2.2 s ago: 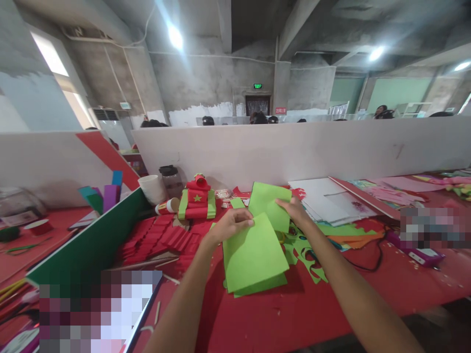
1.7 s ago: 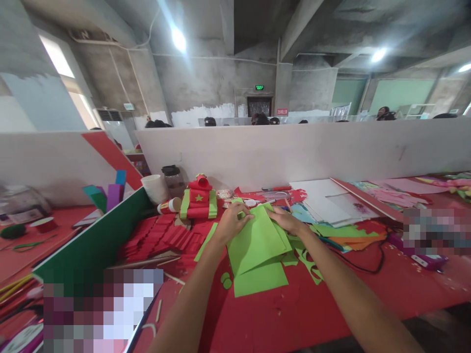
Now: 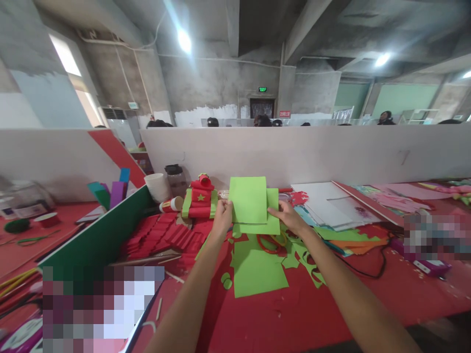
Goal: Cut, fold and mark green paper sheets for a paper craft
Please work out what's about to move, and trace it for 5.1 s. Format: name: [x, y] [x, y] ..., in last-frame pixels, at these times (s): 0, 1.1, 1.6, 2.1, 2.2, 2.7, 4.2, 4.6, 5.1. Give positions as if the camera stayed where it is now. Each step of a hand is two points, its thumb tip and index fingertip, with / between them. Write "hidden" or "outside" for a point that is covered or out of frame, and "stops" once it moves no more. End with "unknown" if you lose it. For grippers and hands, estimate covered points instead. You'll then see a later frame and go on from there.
medium green paper sheet: [248, 200] [257, 211] [243, 214] [248, 272] [240, 273] [241, 289] stops
small green paper sheet: [261, 220] [261, 213] [268, 215] [280, 195] [272, 201] [265, 212] [253, 233] stops
large green paper sheet: [341, 234] [341, 234] [341, 234] [341, 234] [341, 234] [341, 234] [341, 234] [333, 227] [331, 217]
left hand: [232, 202]/[232, 207] [248, 205]/[242, 193] [221, 197]/[225, 197] [260, 242]/[260, 242] [258, 242]/[260, 240] [247, 206]/[252, 208] [238, 219]/[239, 218] stops
right hand: [268, 211]/[265, 205] [273, 200]/[269, 206] [277, 199]/[281, 208] [290, 194]/[287, 194] [285, 198]/[282, 196] [273, 206]/[268, 202] [326, 236]/[328, 234] [321, 213]/[326, 217] [313, 189]/[316, 193]

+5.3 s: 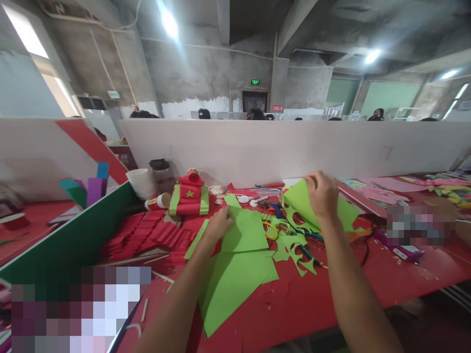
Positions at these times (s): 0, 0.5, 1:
large green paper sheet: [319, 205] [324, 195] [307, 159]
right hand: [306, 177]/[307, 181] [316, 156]/[315, 159] [284, 113]/[283, 117]

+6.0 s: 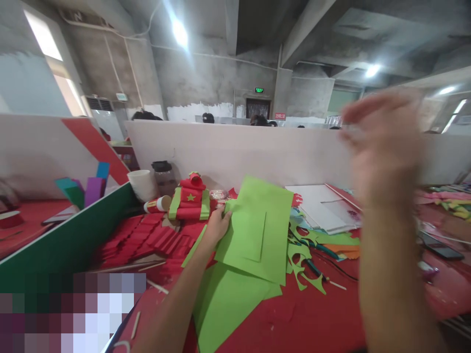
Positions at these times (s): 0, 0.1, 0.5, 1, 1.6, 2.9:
small green paper sheet: [245, 233] [244, 228] [243, 220] [247, 220] stops
large green paper sheet: [258, 229] [256, 224] [254, 211] [259, 207] [257, 204] [257, 199]
left hand: [232, 212]/[233, 210] [230, 210]/[232, 208] [225, 206]/[225, 207] [230, 206]/[229, 203] [228, 204]/[230, 198] [229, 205]/[222, 195]

